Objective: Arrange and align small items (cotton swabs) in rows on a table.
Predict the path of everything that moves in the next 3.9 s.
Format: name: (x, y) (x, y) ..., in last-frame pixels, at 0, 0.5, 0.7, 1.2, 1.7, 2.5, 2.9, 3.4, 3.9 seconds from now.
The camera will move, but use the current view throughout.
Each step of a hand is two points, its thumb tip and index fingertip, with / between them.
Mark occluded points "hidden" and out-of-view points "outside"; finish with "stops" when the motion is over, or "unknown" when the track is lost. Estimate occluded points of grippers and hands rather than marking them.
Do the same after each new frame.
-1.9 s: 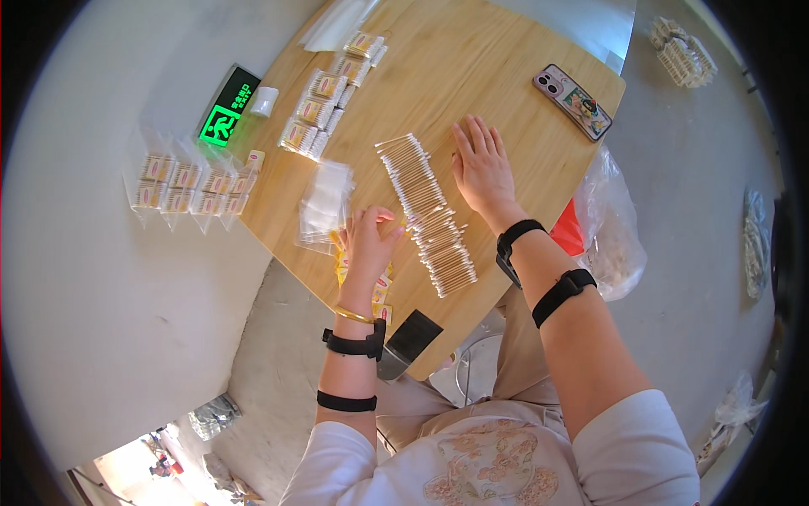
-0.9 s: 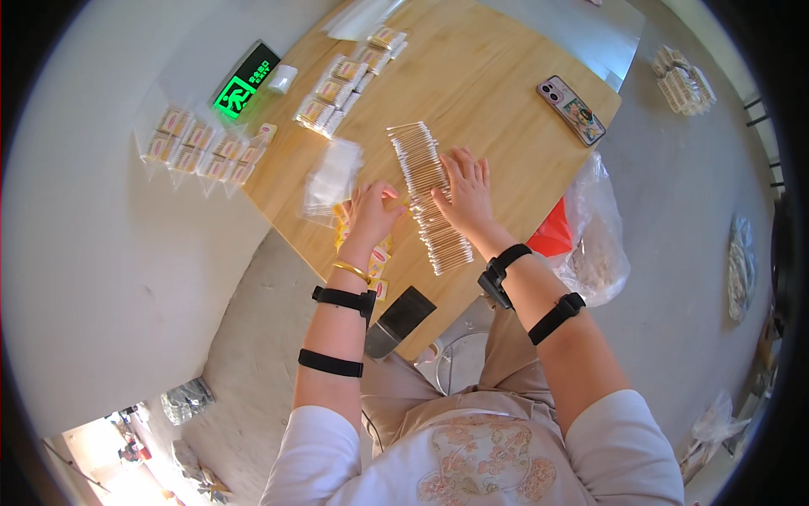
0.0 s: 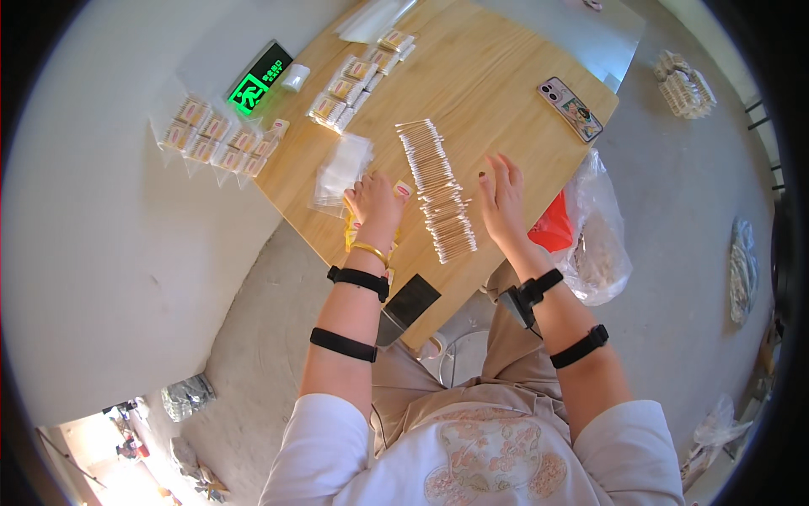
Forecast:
yellow and pink label card: (402, 191) (400, 193) (364, 226) hidden hidden hidden hidden hidden hidden
single cotton swab: hidden hidden hidden hidden hidden hidden (458, 245) (453, 264) (480, 335)
left hand: (402, 196)/(389, 189) (391, 202)/(378, 191) (374, 237)/(362, 222) (443, 290)/(429, 271) (460, 295)/(445, 278) (463, 296)/(448, 271) (463, 298)/(450, 252) (454, 276)/(438, 258) (469, 335)/(464, 333)
right hand: (483, 178)/(491, 158) (512, 215)/(510, 203) (499, 245)/(501, 230) (473, 272)/(459, 255) (475, 267)/(461, 251) (469, 250)/(462, 241) (463, 241)/(463, 240) (461, 268)/(463, 263) (495, 345)/(497, 339)

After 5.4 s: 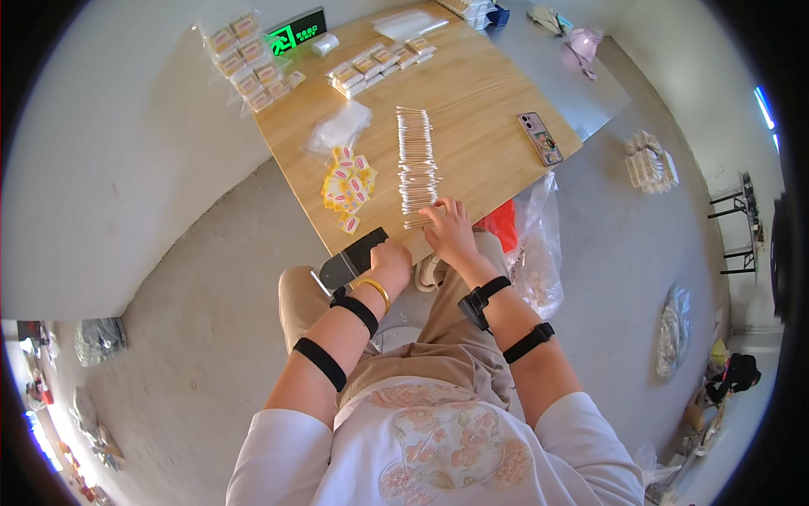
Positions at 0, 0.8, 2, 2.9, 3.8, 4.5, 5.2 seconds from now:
small bunch of cotton swabs: (418, 213) (420, 216) (419, 217) (419, 219) (424, 218) (417, 224) (410, 227)
left hand: (404, 271)/(396, 259) (411, 277)/(399, 263) (407, 275)/(399, 262) (409, 277)/(398, 264) (419, 224)/(412, 213) (403, 241)/(385, 210) (417, 248)/(392, 212)
right hand: (428, 231)/(423, 211) (428, 219)/(421, 211) (430, 209)/(423, 205) (432, 202)/(421, 196) (461, 222)/(453, 207) (421, 245)/(436, 205) (409, 249)/(421, 210)

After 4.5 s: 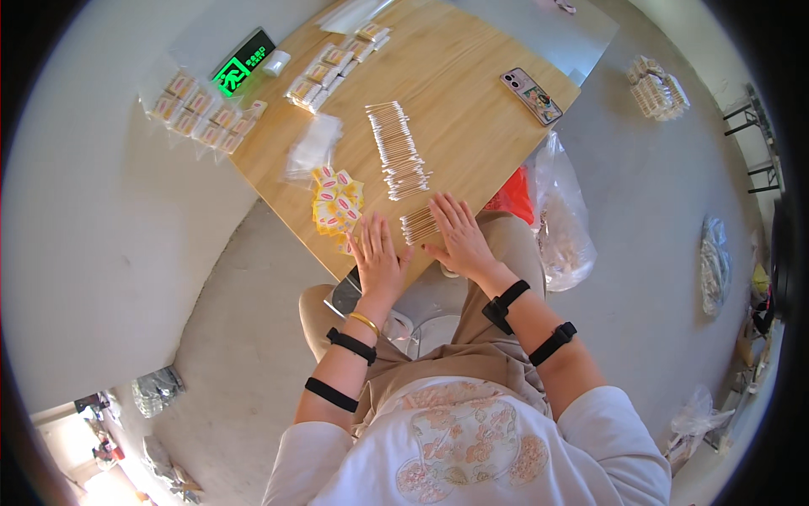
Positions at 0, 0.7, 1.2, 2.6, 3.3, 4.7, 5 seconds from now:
yellow and pink label card: (348, 247) (348, 247) (348, 247) (347, 246) (353, 263) (369, 258) (358, 267)
small bunch of cotton swabs: (418, 225) (412, 229) (414, 229) (412, 229) (381, 260) (378, 266) (367, 268)
left hand: (408, 246)/(382, 218) (425, 249)/(391, 217) (426, 247)/(402, 213) (343, 254)/(326, 245) (349, 260)/(343, 258) (355, 278)/(349, 292) (350, 275)/(346, 289)
right hand: (428, 246)/(433, 201) (417, 252)/(419, 209) (420, 252)/(420, 205) (415, 245)/(420, 201) (382, 277)/(384, 232) (374, 280)/(372, 238) (364, 290)/(360, 247)

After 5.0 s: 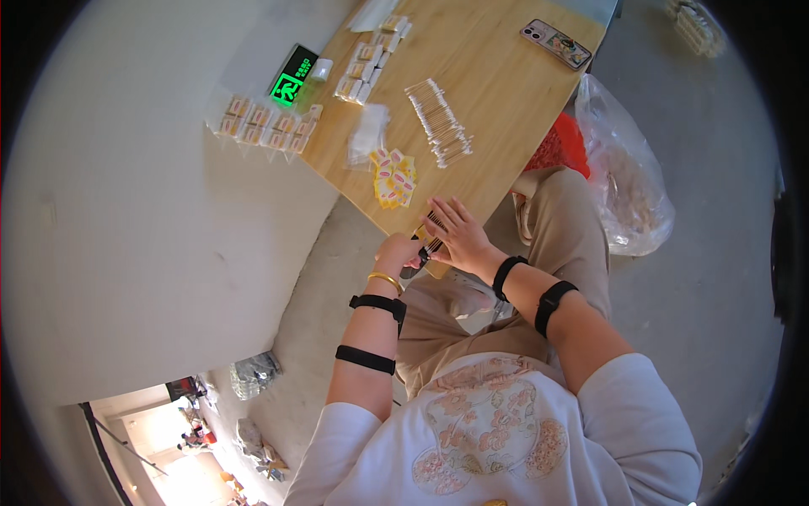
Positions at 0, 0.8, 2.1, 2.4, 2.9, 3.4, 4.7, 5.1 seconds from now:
yellow and pink label card: (423, 235) (406, 262) stops
small bunch of cotton swabs: (430, 235) (421, 248) (407, 261) stops
left hand: (420, 245)/(417, 259) (386, 267)/(387, 268) (414, 260)/(421, 259) (394, 249)/(388, 245) (467, 193)/(448, 173) stops
right hand: (431, 257)/(422, 217) (436, 262)/(429, 218) (467, 211)/(461, 177) (498, 179)/(488, 149) (481, 181)/(464, 159) (478, 177)/(469, 161) (472, 159)/(465, 153) (470, 155)/(468, 149)

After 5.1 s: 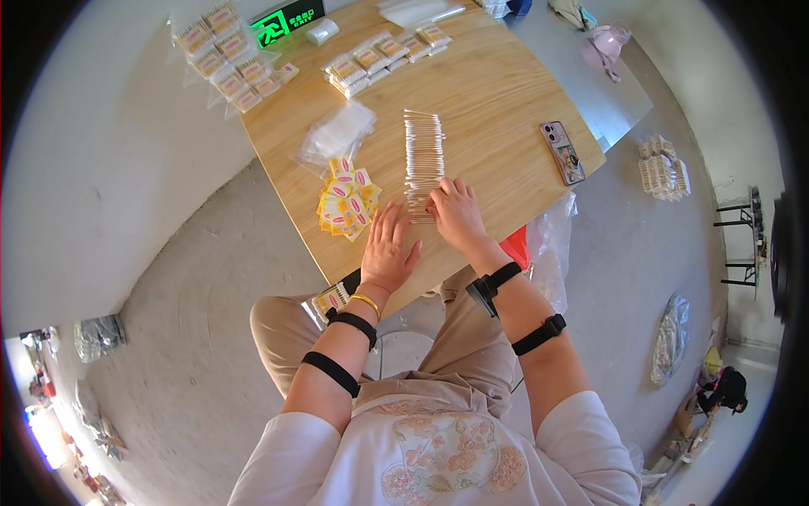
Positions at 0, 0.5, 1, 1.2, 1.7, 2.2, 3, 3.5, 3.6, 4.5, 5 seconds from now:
single cotton swab: (426, 209) (424, 244) (430, 301) (436, 318) (432, 331) (449, 226) hidden hidden hidden hidden hidden
left hand: (416, 244)/(410, 216) (416, 248)/(415, 243) (422, 302)/(419, 299) (424, 319)/(421, 315) (415, 333)/(411, 321) (409, 319)/(405, 302) (415, 275)/(404, 265) stops
right hand: (431, 209)/(432, 203) (434, 250)/(433, 248) (445, 312)/(442, 306) (448, 326)/(446, 317) (443, 335)/(439, 325) (456, 232)/(459, 227) (434, 228)/(429, 220) (433, 227)/(429, 214) (433, 227)/(428, 214) (436, 210)/(428, 203) (438, 209)/(430, 206)

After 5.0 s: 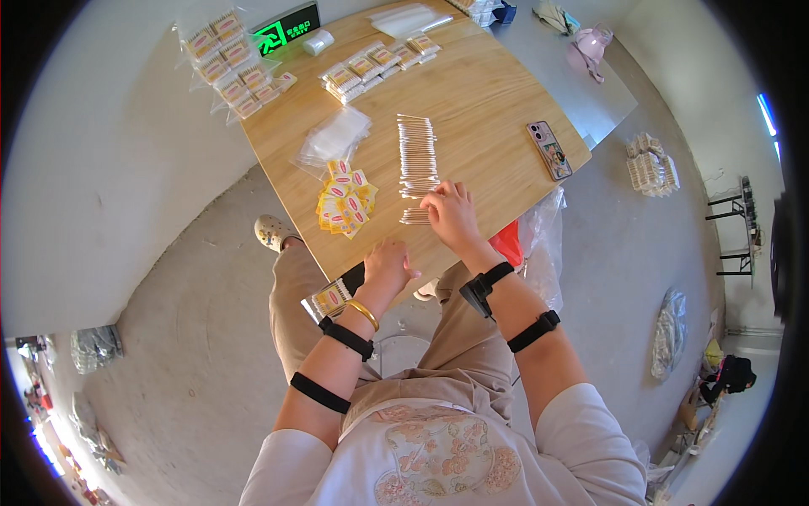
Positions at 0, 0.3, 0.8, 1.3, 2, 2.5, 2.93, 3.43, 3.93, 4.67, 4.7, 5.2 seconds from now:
single cotton swab: hidden hidden hidden hidden hidden hidden hidden hidden hidden (419, 225) (420, 228) (486, 264)
left hand: (417, 277)/(403, 267) (417, 276)/(402, 266) (417, 277)/(402, 267) (417, 277)/(402, 267) (416, 276)/(402, 267) (426, 227)/(416, 198) (409, 230)/(390, 197) (422, 241)/(396, 203) (416, 247)/(410, 212) (404, 234)/(399, 218) (405, 235)/(401, 222) (427, 245)/(421, 241)
right hand: (433, 208)/(426, 205) (440, 202)/(431, 196) (436, 199)/(429, 197) (432, 196)/(425, 195) (434, 200)/(426, 199) (470, 222)/(462, 210) (434, 238)/(442, 204) (414, 240)/(427, 203) (424, 232)/(431, 194) (424, 226)/(427, 222) (425, 229)/(428, 225) (483, 268)/(484, 265)

